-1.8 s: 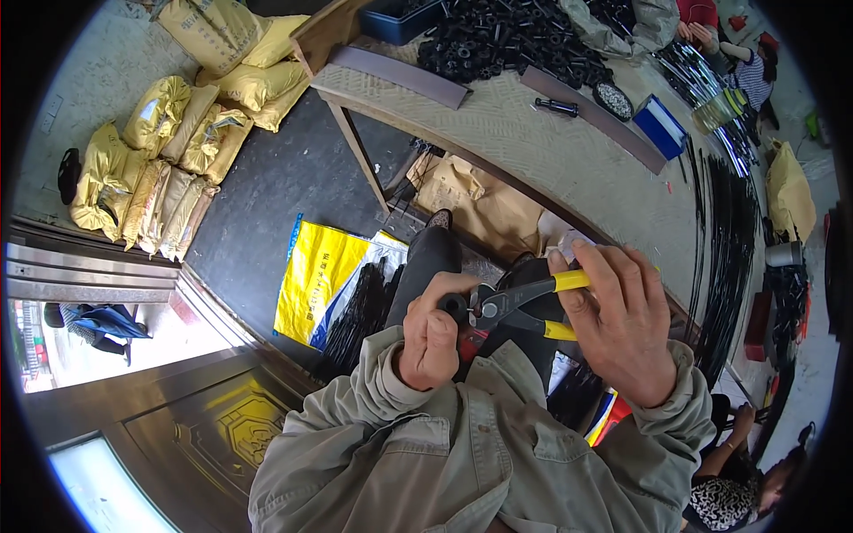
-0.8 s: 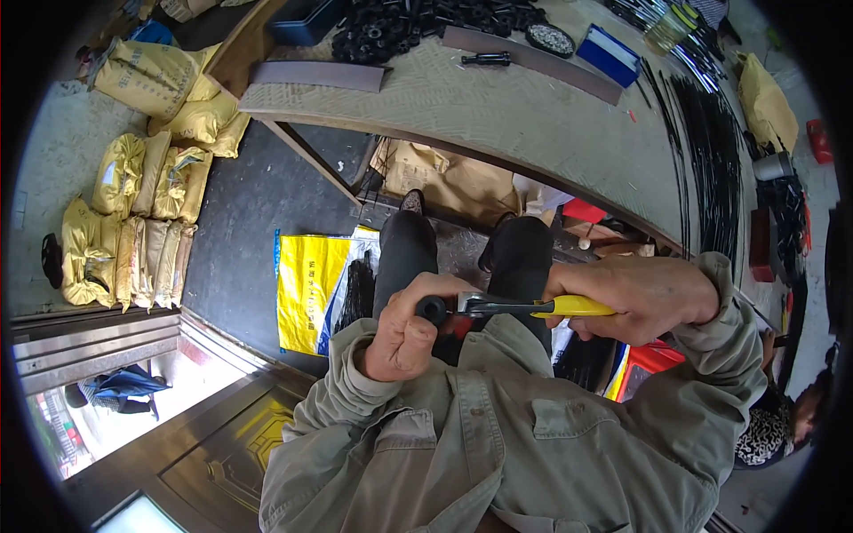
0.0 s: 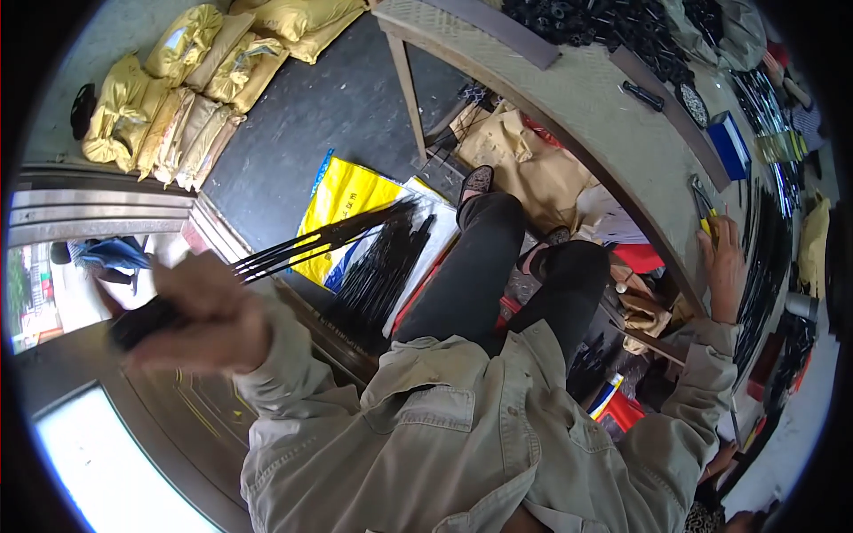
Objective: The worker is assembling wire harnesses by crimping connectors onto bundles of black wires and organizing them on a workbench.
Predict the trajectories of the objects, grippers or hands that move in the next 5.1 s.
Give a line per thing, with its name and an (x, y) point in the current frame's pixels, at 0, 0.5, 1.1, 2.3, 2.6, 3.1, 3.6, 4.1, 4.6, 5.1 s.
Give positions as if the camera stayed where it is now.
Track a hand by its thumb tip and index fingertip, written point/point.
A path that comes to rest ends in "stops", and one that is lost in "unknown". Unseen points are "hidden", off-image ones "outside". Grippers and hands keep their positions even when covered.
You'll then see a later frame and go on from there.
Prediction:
yellow-handled pliers: (705, 213) (716, 234) stops
bundle of thin black ribs: hidden hidden (753, 285) hidden (820, 247) (771, 98) (743, 158) (733, 165) (749, 170) (739, 177)
left hand: (143, 344)/(133, 247) (490, 206)/(490, 171) unknown
right hand: (707, 235)/(718, 219) (735, 295)/(753, 294) (749, 291)/(755, 287) unknown

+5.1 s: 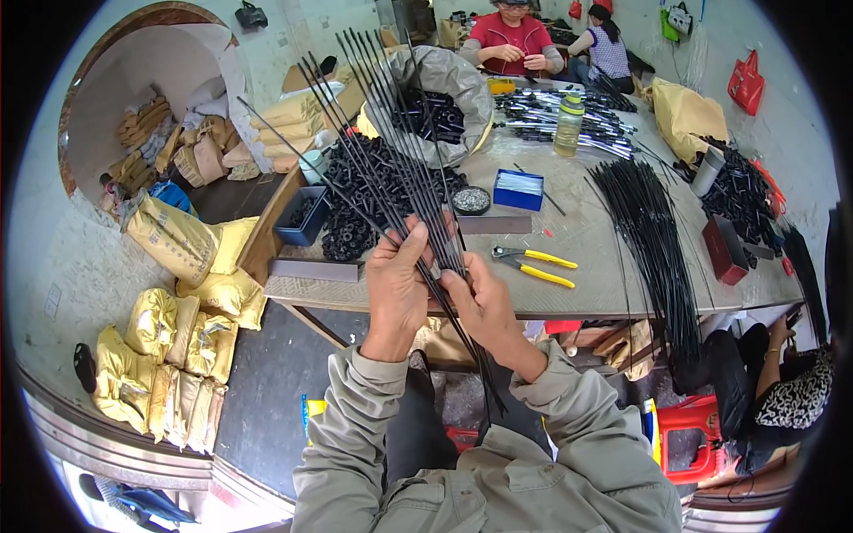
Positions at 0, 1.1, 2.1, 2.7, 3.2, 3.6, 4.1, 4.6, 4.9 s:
bundle of thin black ribs: (429, 253) (441, 240) (432, 263) (394, 329) (444, 291) (448, 299) (449, 300) (458, 291) (456, 291)
left hand: (420, 227)/(424, 221) (443, 213)/(431, 209) (445, 243)/(428, 228) (385, 309)/(388, 286) (460, 232)/(481, 213) (436, 305)/(448, 255) (454, 323)/(470, 285) (461, 316)/(469, 274) (450, 303)/(459, 264)
right hand: (450, 276)/(450, 272) (469, 240)/(477, 242) (470, 305)/(453, 294) (419, 378)/(406, 387) (459, 339)/(444, 340) (449, 345)/(439, 337) (483, 370)/(481, 359) (471, 226)/(465, 223) (489, 222)/(478, 219)

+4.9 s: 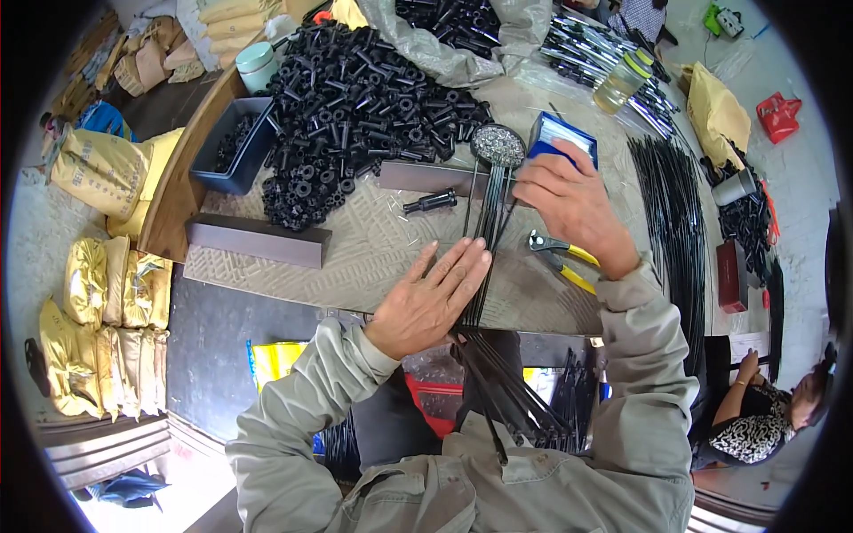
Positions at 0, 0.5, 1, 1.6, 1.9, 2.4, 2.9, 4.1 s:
bundle of thin black ribs: (476, 296) (474, 299) (469, 292) (460, 285) (465, 281) (458, 286) (460, 287) (464, 290)
left hand: (461, 307)/(485, 256) (457, 307)/(487, 258) (476, 338)/(499, 273) (452, 310)/(483, 261) (468, 318)/(481, 259) (456, 314)/(475, 259) (446, 296)/(477, 260) (466, 328)/(482, 266)
right hand: (537, 200)/(522, 192) (517, 184)/(505, 175) (509, 233)/(506, 230) (565, 126)/(566, 129) (515, 168)/(513, 168) (519, 176)/(509, 171) (510, 170)/(503, 170) (506, 170)/(503, 166)

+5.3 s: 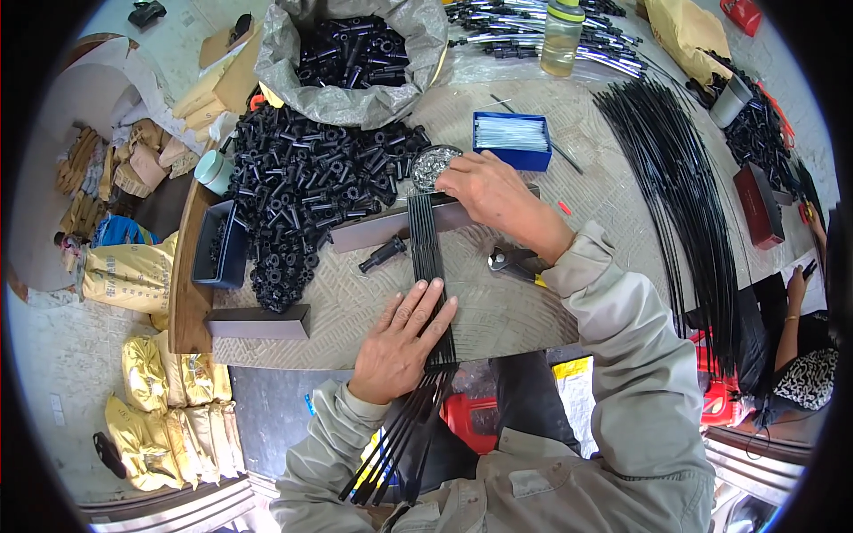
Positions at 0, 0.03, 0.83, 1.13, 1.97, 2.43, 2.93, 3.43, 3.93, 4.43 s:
bundle of thin black ribs: (436, 326) (436, 327) (436, 333) (445, 332) (442, 340) (442, 340) (443, 341) stops
black plastic runner tube: (382, 255) (382, 255) (382, 255) (349, 260) (336, 259) stops
left hand: (449, 361)/(440, 296) (450, 360)/(441, 297) (449, 352)/(449, 294) (442, 354)/(454, 294) (470, 385)/(451, 310) (469, 383)/(450, 308) unknown
right hand: (451, 191)/(447, 186) (451, 192)/(447, 185) (406, 239)/(404, 228) (378, 253)/(373, 242) (516, 120)/(516, 122) (466, 170)/(461, 169) (479, 192)/(468, 194) (470, 193)/(462, 193) (475, 192)/(463, 193) (465, 193)/(460, 195)

